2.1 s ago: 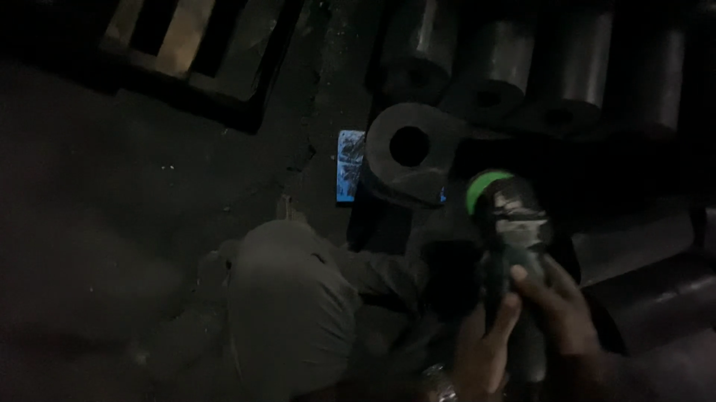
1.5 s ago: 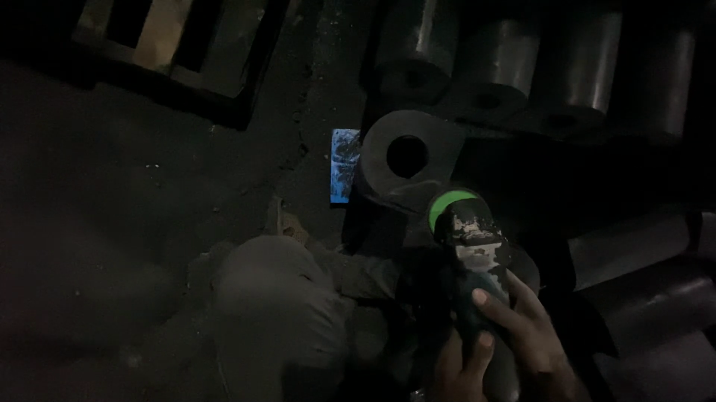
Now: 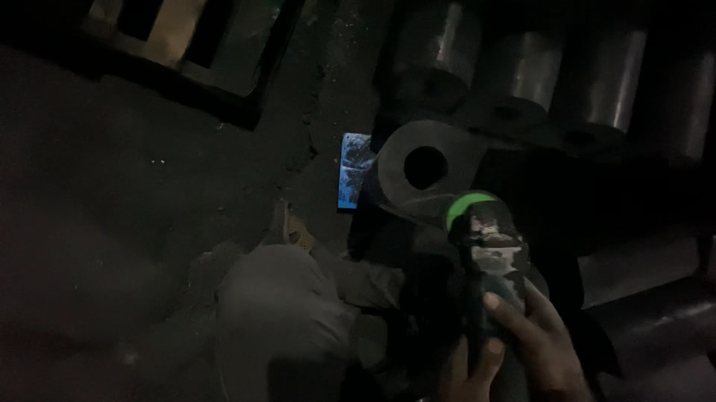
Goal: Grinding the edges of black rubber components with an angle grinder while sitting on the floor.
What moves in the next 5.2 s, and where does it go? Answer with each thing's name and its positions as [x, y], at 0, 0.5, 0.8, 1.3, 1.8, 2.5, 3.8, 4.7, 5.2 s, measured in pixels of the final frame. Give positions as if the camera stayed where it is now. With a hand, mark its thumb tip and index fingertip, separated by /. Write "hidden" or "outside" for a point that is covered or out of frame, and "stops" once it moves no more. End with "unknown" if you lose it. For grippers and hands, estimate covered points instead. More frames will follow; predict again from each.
angle grinder with green disc: [493, 281] [499, 267] [447, 257] [439, 259] [424, 233] [553, 280] [464, 273] [474, 277] [469, 276]
left hand: [476, 328]/[459, 333] [487, 314]/[462, 324] [462, 311]/[442, 318] [461, 314]/[442, 325] [439, 287]/[419, 305] [458, 230]/[429, 185] [470, 352]/[462, 332] [462, 374]/[455, 354] [469, 353]/[449, 339]
right hand: [498, 295]/[488, 275] [513, 296]/[499, 269] [458, 284]/[464, 254] [447, 287]/[444, 262] [416, 250]/[445, 226] [573, 292]/[556, 287] [469, 284]/[466, 266] [488, 316]/[468, 287] [480, 310]/[460, 284]

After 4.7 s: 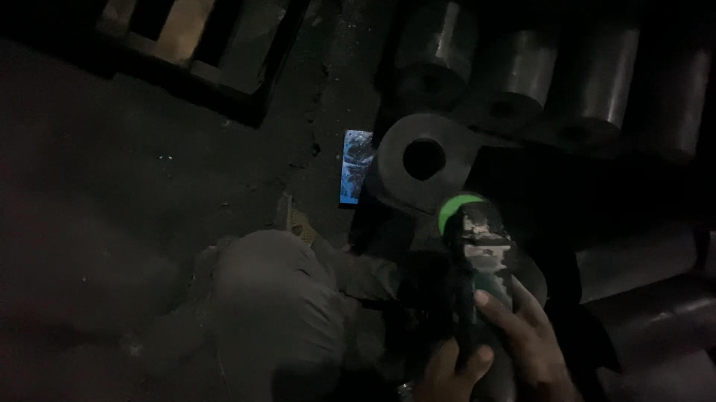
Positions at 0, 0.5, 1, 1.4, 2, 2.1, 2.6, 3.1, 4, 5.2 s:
angle grinder with green disc: [486, 279] [480, 277] [476, 266] [540, 291] [490, 304] [491, 298] [515, 296] [498, 307] [474, 313] [347, 222]
black D-shaped rubber block with hole: [420, 176] [420, 176] [420, 176] [420, 176] [420, 176] [420, 176] [453, 191] [463, 179] [405, 175] [422, 174]
left hand: [471, 376]/[464, 356] [479, 355]/[458, 341] [465, 320]/[446, 332] [459, 264]/[430, 211] [401, 93]/[372, 70] [372, 87]/[338, 82] [441, 214]/[421, 167] [439, 221]/[428, 158] [325, 127]/[307, 161] [348, 275]/[351, 285]
right hand: [500, 316]/[480, 287] [492, 310]/[472, 284] [479, 292]/[471, 265] [555, 301]/[543, 290] [497, 345]/[501, 314] [501, 335]/[493, 306] [531, 308]/[503, 290] [517, 325]/[496, 305] [490, 385]/[471, 360] [342, 221]/[343, 214]

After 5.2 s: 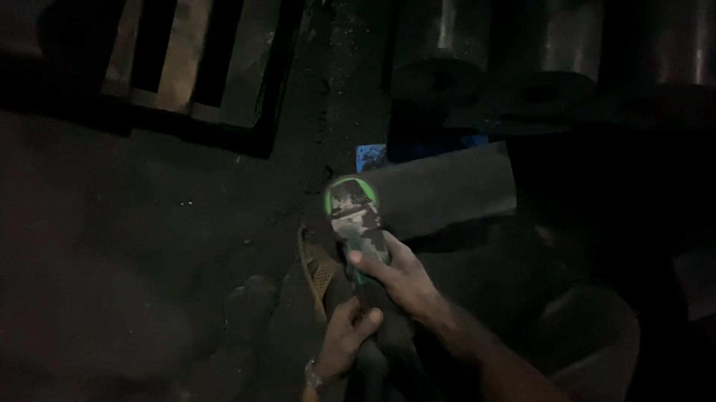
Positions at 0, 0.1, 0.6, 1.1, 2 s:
angle grinder with green disc: [365, 248] [359, 245] [368, 237] [449, 234] [476, 220]
left hand: [374, 306]/[382, 313] [369, 304]/[375, 309] [375, 293]/[362, 312] [443, 304]/[454, 291] [478, 273]/[466, 286]
right hand: [355, 255]/[359, 240] [344, 252]/[351, 239] [360, 239]/[366, 231] [447, 227]/[438, 225] [481, 216]/[468, 209]

